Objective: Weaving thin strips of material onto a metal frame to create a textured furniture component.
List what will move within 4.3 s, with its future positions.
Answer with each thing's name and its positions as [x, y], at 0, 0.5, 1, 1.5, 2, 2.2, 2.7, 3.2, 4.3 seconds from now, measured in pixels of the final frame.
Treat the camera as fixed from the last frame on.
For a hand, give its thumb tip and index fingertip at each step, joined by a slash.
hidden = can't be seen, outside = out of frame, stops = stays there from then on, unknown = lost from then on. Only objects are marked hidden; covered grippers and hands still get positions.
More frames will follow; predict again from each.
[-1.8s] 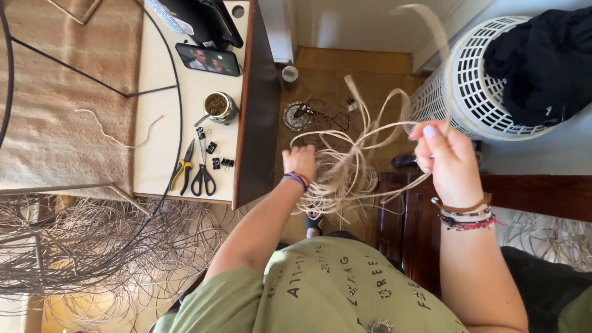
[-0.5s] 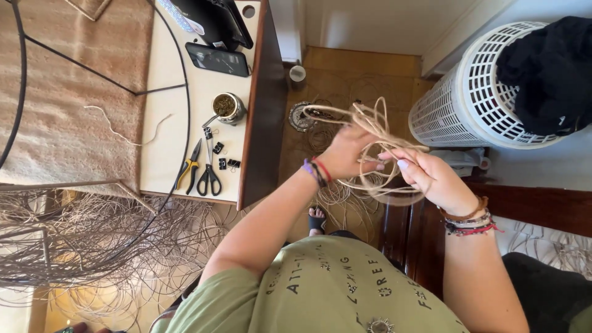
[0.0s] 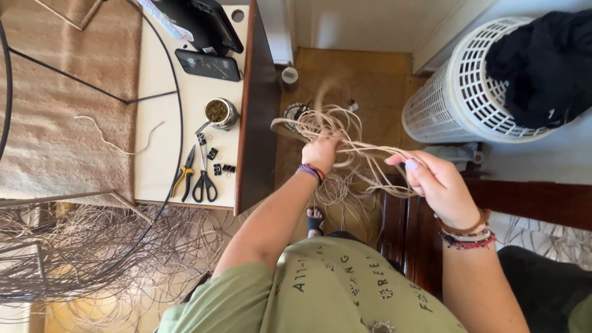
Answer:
tangled bundle of beige cord: [340, 143] [344, 150] [340, 157] [357, 171] [342, 151] [335, 138] [345, 166] [336, 132] [382, 169]
left hand: [342, 149]/[342, 140] [341, 141]/[335, 143] [345, 155]/[339, 157] [360, 159]/[349, 154] [345, 136]/[346, 128] [334, 133]/[336, 118] [344, 147]/[341, 146] [361, 142]/[358, 139] [369, 160]/[378, 142]
right hand: [411, 162]/[392, 160] [399, 169]/[391, 170] [372, 160]/[375, 149] [388, 140]/[381, 141] [402, 147]/[392, 156] [410, 139]/[398, 148] [402, 155]/[393, 166] [381, 155]/[375, 149] [404, 140]/[395, 154]

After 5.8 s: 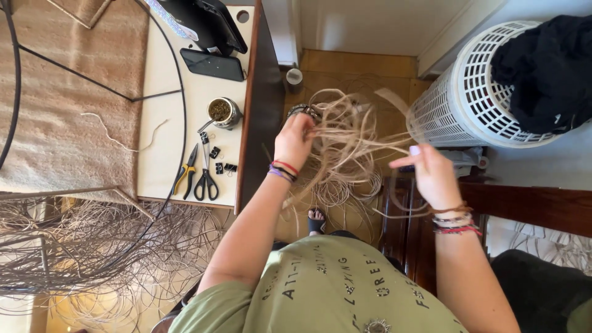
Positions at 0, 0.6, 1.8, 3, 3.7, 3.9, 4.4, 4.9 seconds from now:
tangled bundle of beige cord: [344, 141] [362, 171] [354, 156] [366, 152] [363, 148] [354, 147] [358, 148] [359, 139]
left hand: [314, 133]/[311, 126] [352, 157]/[359, 154] [333, 152]/[335, 122] [350, 146]/[350, 117] [330, 139]/[330, 142] [340, 141]/[342, 140] [345, 165]/[348, 144] [354, 177]/[354, 153]
right hand: [417, 149]/[408, 157] [412, 153]/[404, 166] [390, 146]/[382, 146] [390, 144]/[390, 147] [395, 149]/[388, 157] [360, 168]/[361, 157] [363, 146]/[364, 140] [356, 155]/[357, 146]

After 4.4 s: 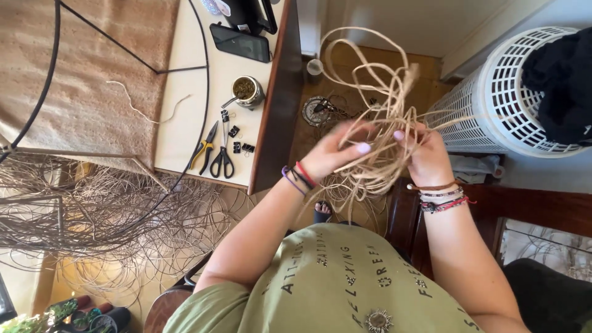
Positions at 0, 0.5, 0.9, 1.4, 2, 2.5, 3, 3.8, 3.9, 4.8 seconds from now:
tangled bundle of beige cord: [384, 134] [384, 126] [392, 121] [385, 135] [392, 143] [379, 137] [414, 155] [367, 159] [359, 158] [357, 137]
left hand: [371, 148]/[374, 129] [374, 165]/[376, 141] [384, 159]/[359, 111] [377, 176]/[368, 113] [383, 154]/[379, 118] [319, 127]/[311, 129] [428, 162]/[434, 136] [398, 147]/[404, 159] [375, 142]/[368, 142] [384, 125]/[366, 126]
right hand: [388, 134]/[389, 127] [380, 141]/[382, 133] [399, 140]/[415, 135] [389, 152]/[394, 142] [418, 136]/[402, 148] [489, 133]/[482, 133] [432, 156]/[423, 158] [445, 164]/[432, 170] [495, 178]/[476, 189] [464, 156]/[448, 163]

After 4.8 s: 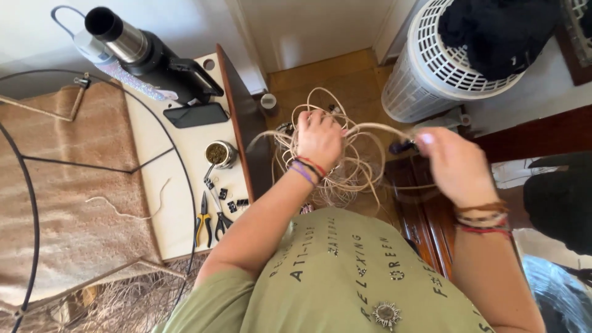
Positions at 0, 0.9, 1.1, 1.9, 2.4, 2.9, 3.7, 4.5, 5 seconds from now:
tangled bundle of beige cord: [333, 153] [374, 132] [359, 128] [362, 141] [358, 147] [356, 129] [362, 138] [363, 155] [342, 158]
left hand: [350, 132]/[336, 139] [340, 126]/[340, 120] [325, 125]/[327, 122] [322, 114]/[329, 123] [342, 143]/[343, 139] [299, 105]/[331, 123] [296, 198]/[308, 204] [371, 153]/[373, 133] [345, 147]/[342, 147]
right hand: [428, 132]/[418, 142] [422, 130]/[410, 136] [410, 135]/[401, 140] [408, 136]/[398, 141] [402, 140]/[395, 145] [425, 131]/[417, 143] [445, 124]/[434, 132] [411, 150]/[401, 157] [421, 144]/[406, 143]

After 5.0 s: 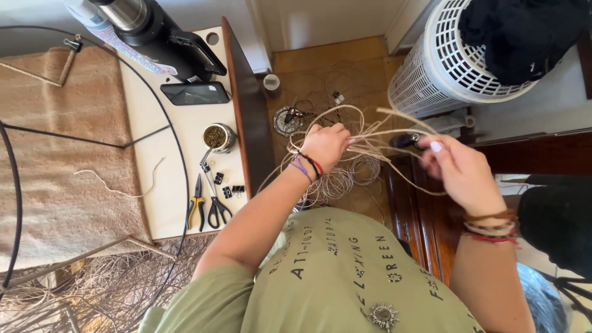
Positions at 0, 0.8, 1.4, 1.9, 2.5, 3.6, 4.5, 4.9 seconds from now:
tangled bundle of beige cord: [347, 153] [322, 145] [360, 102] [370, 131] [377, 144] [312, 138] [312, 137] [313, 119]
single beige cord strand: hidden hidden hidden hidden hidden [408, 108] [389, 116] [384, 109]
left hand: [350, 141]/[346, 140] [377, 143]/[376, 136] [351, 127]/[348, 113] [364, 121]/[366, 118] [383, 135]/[385, 107] [326, 120]/[327, 117] [334, 128]/[338, 127] [336, 113]/[339, 115]
right hand: [432, 148]/[417, 146] [385, 142]/[387, 149] [383, 142]/[387, 160] [391, 126]/[388, 127] [398, 118]/[389, 114] [438, 90]/[426, 64] [418, 100]/[412, 74] [416, 104]/[408, 110]

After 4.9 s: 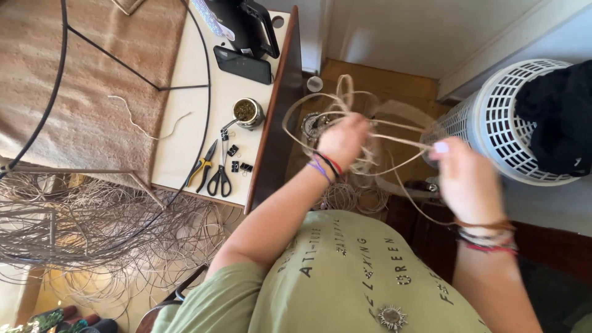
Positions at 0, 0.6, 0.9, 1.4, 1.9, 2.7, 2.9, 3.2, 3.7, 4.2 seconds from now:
tangled bundle of beige cord: [340, 130] [359, 133] [327, 138] [351, 197] stops
single beige cord strand: [412, 143] [401, 147] [414, 146] [408, 151] [377, 164] [187, 302] [156, 315] [120, 322] [150, 324] [117, 266]
left hand: [364, 132]/[366, 135] [390, 152]/[386, 151] [357, 141]/[352, 141] [391, 153]/[397, 149] [315, 154]/[328, 162] [146, 281]/[171, 257] [120, 305]/[145, 284] [68, 318]/[104, 308] outside/[89, 309] outside
right hand: [445, 150]/[435, 154] [408, 158]/[410, 158] [458, 158]/[451, 154] [431, 166]/[415, 173] [412, 181]/[390, 173] [213, 303]/[201, 304] [183, 322]/[172, 323] [151, 332]/outside [141, 314]/[144, 305] [228, 288]/[229, 277]

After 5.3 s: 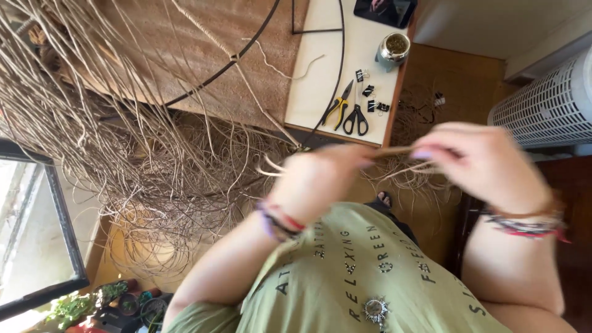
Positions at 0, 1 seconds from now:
single beige cord strand: [393, 152] [379, 151]
left hand: [361, 163]/[373, 152] [377, 168]/[366, 115]
right hand: [420, 156]/[414, 152] [394, 155]/[392, 152]

